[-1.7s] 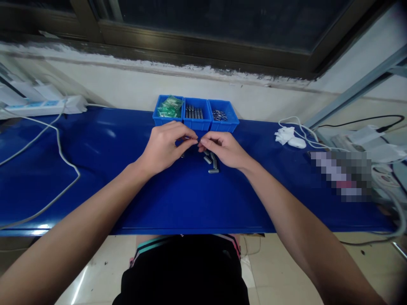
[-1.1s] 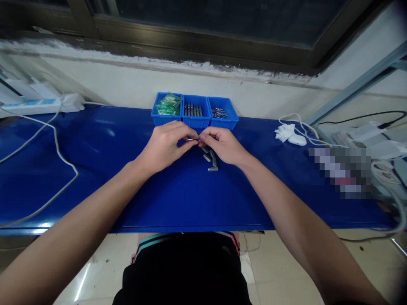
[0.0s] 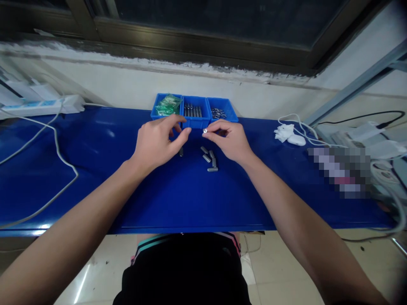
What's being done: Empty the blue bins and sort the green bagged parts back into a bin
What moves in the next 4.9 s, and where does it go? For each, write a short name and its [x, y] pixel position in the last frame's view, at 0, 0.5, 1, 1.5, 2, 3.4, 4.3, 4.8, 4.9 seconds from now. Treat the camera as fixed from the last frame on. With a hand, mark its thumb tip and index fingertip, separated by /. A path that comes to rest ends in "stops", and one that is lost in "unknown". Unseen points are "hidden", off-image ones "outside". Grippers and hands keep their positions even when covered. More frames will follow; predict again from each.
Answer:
grey metal cylinder: [181, 152] [181, 152] [181, 152] [181, 152] [181, 152] [195, 139] [198, 137] stops
left hand: [190, 130]/[185, 123] [187, 146]/[189, 142] [188, 151]/[187, 143] [180, 157]/[191, 147] [179, 156]/[191, 146] [193, 146]/[198, 135] [201, 136]/[195, 129] stops
right hand: [202, 133]/[204, 134] [225, 112]/[225, 121] [227, 113]/[225, 121] [228, 115]/[225, 120] [228, 117]/[225, 120] [207, 126]/[211, 141] [194, 145]/[193, 134] [197, 144]/[196, 133] [198, 144]/[196, 133]

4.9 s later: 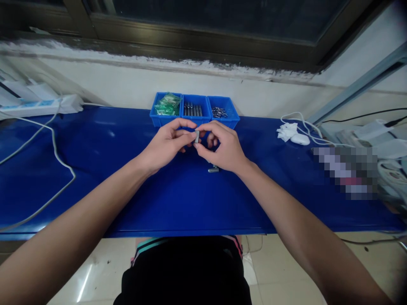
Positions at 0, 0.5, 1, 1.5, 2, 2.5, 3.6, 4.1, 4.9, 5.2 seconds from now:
grey metal cylinder: [197, 137] [196, 139] [197, 142] [195, 143] [196, 144] [196, 145] [193, 137] [204, 110] [197, 107] [197, 108]
left hand: [202, 135]/[196, 128] [200, 140]/[196, 129] [199, 141]/[197, 131] [199, 144]/[198, 131] [198, 145]/[199, 132] [198, 147]/[200, 135] [200, 140]/[193, 126] [184, 120]/[178, 114] [186, 125]/[187, 123] [186, 125]/[188, 124]
right hand: [198, 144]/[196, 133] [196, 148]/[194, 136] [196, 150]/[196, 140] [195, 151]/[196, 143] [196, 152]/[197, 143] [196, 154]/[196, 144] [192, 148]/[189, 135] [206, 111]/[202, 106] [200, 108]/[200, 110] [198, 107]/[199, 109]

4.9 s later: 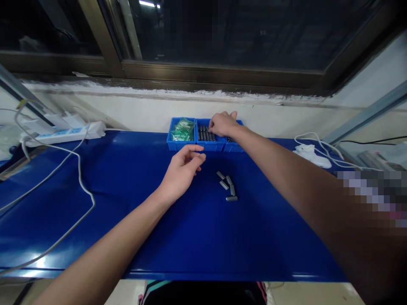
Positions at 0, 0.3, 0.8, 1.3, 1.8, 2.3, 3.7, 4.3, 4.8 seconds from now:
grey metal cylinder: [229, 180] [229, 180] [229, 180] hidden hidden hidden [217, 177] [219, 179] [219, 183]
grey metal cylinder: [231, 198] [231, 198] [231, 198] [224, 195] [216, 192] [209, 189] [214, 184] stops
grey metal cylinder: [232, 190] [232, 190] [232, 190] [225, 187] [217, 185] [210, 182] [206, 177] [204, 180] [208, 184]
grey metal cylinder: [224, 185] [224, 185] [224, 185] [219, 182] [214, 180] [209, 177] hidden [199, 179] [204, 182]
grey metal cylinder: [221, 175] [221, 175] [221, 175] [217, 175] [214, 174] [211, 173] hidden hidden [197, 185]
left hand: [204, 154]/[204, 151] [204, 154]/[205, 151] [205, 156]/[205, 153] [199, 150]/[199, 148] [201, 154]/[202, 152] [192, 161]/[194, 159] [206, 181]/[211, 173] [209, 184]/[206, 171] [205, 190]/[210, 183]
right hand: [212, 130]/[212, 132] [210, 130]/[211, 131] [206, 117]/[205, 119] [208, 194]/[210, 171] [196, 184]/[198, 178] [213, 179]/[201, 175] [218, 184]/[218, 176] [221, 185]/[215, 176] [216, 194]/[216, 181]

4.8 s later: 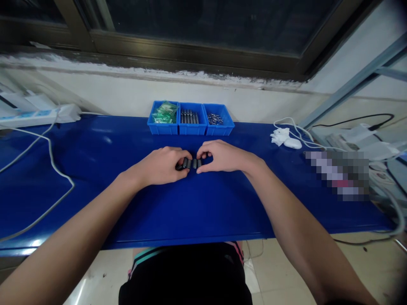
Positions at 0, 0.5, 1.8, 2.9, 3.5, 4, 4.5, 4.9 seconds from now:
grey metal cylinder: [199, 163] [199, 162] [199, 162] [198, 162] [199, 162] [197, 116] stops
grey metal cylinder: [179, 166] [180, 163] [173, 157] [181, 163] stops
left hand: [186, 169]/[192, 164] [188, 169]/[189, 164] [165, 160]/[179, 156] [184, 168]/[187, 162] [187, 168]/[190, 156] stops
right hand: [196, 172]/[197, 162] [194, 171]/[195, 164] [193, 171]/[191, 160] [192, 171]/[194, 165] [199, 170]/[200, 164] [195, 120]/[197, 114] [197, 118]/[197, 114] [198, 118]/[198, 115]

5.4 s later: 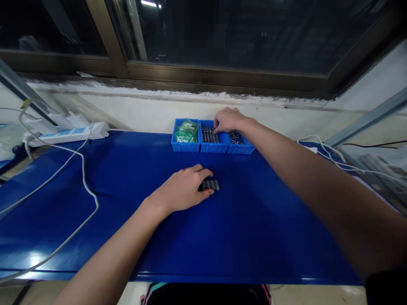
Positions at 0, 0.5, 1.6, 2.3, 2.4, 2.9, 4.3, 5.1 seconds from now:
right hand: [216, 133]/[217, 131] [218, 131]/[216, 131] [215, 132]/[218, 129] [218, 145]/[208, 146] [219, 173]/[210, 167] [218, 192]/[216, 186] stops

